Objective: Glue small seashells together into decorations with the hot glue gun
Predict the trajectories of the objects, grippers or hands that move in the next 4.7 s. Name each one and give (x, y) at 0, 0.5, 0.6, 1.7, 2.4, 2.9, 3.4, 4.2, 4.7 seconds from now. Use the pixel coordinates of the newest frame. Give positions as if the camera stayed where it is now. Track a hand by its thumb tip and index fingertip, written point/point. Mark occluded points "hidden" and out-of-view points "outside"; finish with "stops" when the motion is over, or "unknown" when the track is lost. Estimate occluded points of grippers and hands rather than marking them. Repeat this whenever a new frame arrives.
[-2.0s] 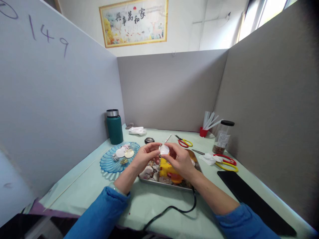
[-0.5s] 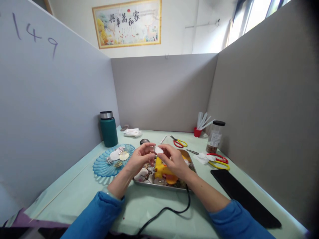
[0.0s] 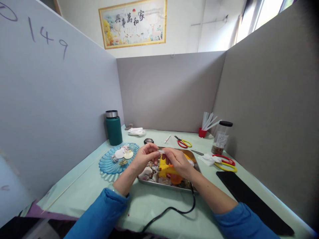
right hand: (167, 150)/(162, 159) (167, 149)/(166, 160) (167, 150)/(166, 161) (165, 152)/(164, 155) (165, 152)/(163, 155) (165, 151)/(163, 152) (165, 152)/(163, 153) (166, 153)/(163, 153) (167, 151)/(166, 154)

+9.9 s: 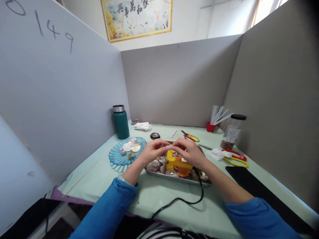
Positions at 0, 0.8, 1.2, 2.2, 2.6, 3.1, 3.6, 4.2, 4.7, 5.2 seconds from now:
right hand: (173, 147)/(173, 149) (170, 153)/(168, 144) (171, 152)/(168, 143) (170, 151)/(167, 142) (170, 152)/(166, 143) (170, 152)/(166, 144) (170, 152)/(166, 143) (170, 151)/(168, 140) (171, 150)/(168, 140) (173, 147)/(167, 142)

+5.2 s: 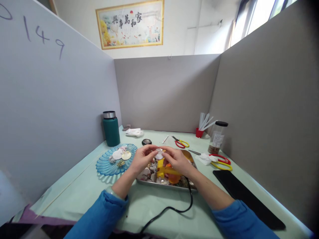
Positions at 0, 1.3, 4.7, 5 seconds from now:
left hand: (159, 151)/(158, 148) (161, 154)/(163, 154) (157, 151)/(158, 151) (157, 150)/(157, 150)

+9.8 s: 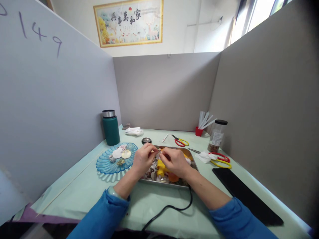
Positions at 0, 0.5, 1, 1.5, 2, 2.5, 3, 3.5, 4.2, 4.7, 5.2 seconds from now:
right hand: (162, 154)/(165, 160) (162, 155)/(165, 160) (162, 155)/(165, 160) (161, 157)/(164, 161) (161, 154)/(164, 159) (160, 155)/(164, 160) (161, 152)/(163, 153) (162, 153)/(163, 155) (161, 153)/(162, 153) (162, 153)/(158, 153) (161, 153)/(157, 153)

